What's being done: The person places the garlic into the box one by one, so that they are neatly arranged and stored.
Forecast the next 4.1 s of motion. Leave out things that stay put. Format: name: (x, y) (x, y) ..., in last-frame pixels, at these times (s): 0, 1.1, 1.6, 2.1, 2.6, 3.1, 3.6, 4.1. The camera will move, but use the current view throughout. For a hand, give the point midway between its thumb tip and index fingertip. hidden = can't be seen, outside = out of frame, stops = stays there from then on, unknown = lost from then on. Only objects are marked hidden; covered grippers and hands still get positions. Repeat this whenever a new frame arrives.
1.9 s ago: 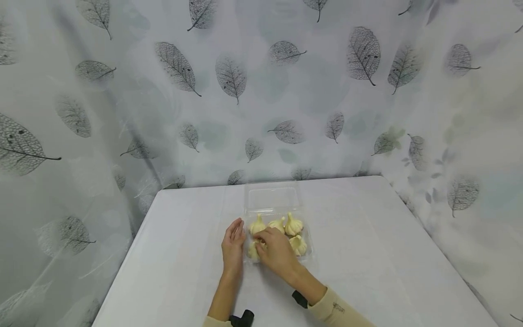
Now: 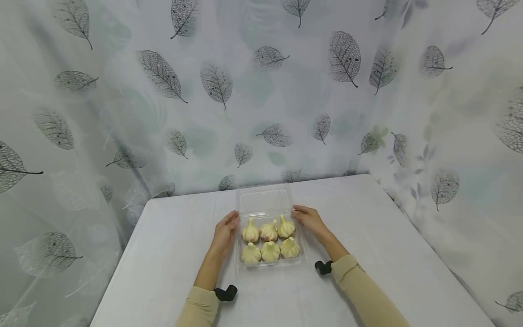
clear plastic clamshell box: (268, 225) (267, 223) (269, 231) (269, 237) stops
left hand: (238, 216) (237, 216) (238, 217) (238, 218) (237, 220) (236, 225) (235, 241) (238, 257)
right hand: (296, 209) (297, 208) (297, 210) (301, 213) (304, 213) (303, 220) (308, 233) (309, 250)

